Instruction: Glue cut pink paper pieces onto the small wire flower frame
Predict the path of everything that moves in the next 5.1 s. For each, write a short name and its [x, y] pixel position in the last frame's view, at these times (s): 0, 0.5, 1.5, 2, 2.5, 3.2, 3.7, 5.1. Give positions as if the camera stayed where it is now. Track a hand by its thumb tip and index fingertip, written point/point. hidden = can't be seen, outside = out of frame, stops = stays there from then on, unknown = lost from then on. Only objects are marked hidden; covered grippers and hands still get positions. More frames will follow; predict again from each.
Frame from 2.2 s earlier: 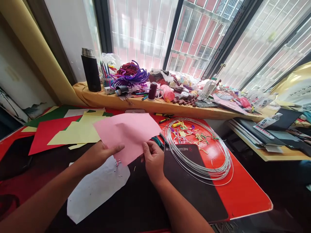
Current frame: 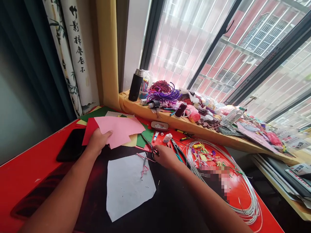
pink paper sheet: [119, 129] [119, 129] [127, 134] [126, 126] [126, 125] [133, 130] [134, 132] [135, 132]
black-handled scissors: [150, 147] [153, 150] [153, 174] [151, 178] stops
left hand: [113, 130]/[110, 127] [115, 129]/[111, 125] [117, 134]/[115, 131] [123, 128]/[120, 124] [122, 127]/[119, 123] [130, 131]/[127, 128] [133, 133]/[130, 129] [133, 133]/[130, 128]
right hand: [155, 155]/[152, 151] [151, 152]/[151, 148] [156, 183]/[151, 167] [151, 190]/[146, 172] [153, 191]/[146, 171] [152, 193]/[147, 171] stops

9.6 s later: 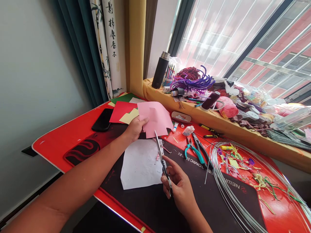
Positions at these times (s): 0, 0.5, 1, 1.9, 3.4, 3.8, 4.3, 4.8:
pink paper sheet: [155, 118] [155, 118] [155, 119] [153, 115] [147, 121] [150, 114] [147, 110] [147, 113]
black-handled scissors: [163, 164] [164, 164] [164, 164] [171, 163] [176, 161] [174, 161] [170, 162] [171, 161]
left hand: [152, 118]/[150, 116] [152, 118]/[151, 116] [152, 119]/[151, 116] [149, 116]/[149, 111] [146, 118]/[142, 114] [143, 110]/[142, 105] [138, 109]/[138, 104] [139, 111]/[141, 106]
right hand: [160, 174]/[161, 155] [160, 174]/[162, 155] [160, 174]/[161, 155] [169, 167]/[163, 157] [173, 162]/[168, 157] [172, 164]/[166, 157] [170, 172]/[167, 154] [170, 174]/[168, 154]

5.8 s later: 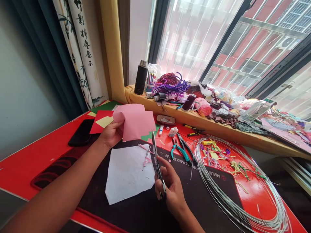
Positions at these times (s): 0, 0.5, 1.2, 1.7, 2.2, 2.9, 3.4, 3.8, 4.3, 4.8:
left hand: [125, 119]/[127, 113] [127, 121]/[130, 114] [129, 121]/[131, 116] [129, 121]/[131, 117] [129, 121]/[132, 116] stops

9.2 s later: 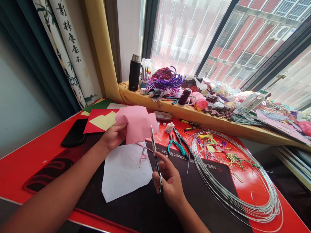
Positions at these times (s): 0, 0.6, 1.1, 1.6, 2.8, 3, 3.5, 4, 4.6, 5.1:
pink paper sheet: [138, 124] [137, 124] [136, 124] hidden hidden [140, 141] [147, 144] [147, 139] [154, 139] [127, 125]
black-handled scissors: [156, 159] [155, 160] [155, 159] [156, 159] [160, 158] [161, 161] [163, 170] [168, 166] [169, 167] [153, 161]
right hand: [152, 170]/[153, 152] [152, 172]/[152, 155] [151, 172]/[151, 155] [152, 170]/[152, 156] [160, 163]/[155, 153] [161, 163]/[155, 153] [155, 161]/[156, 165] [163, 158]/[163, 162] [163, 157]/[163, 160] [149, 167]/[148, 158]

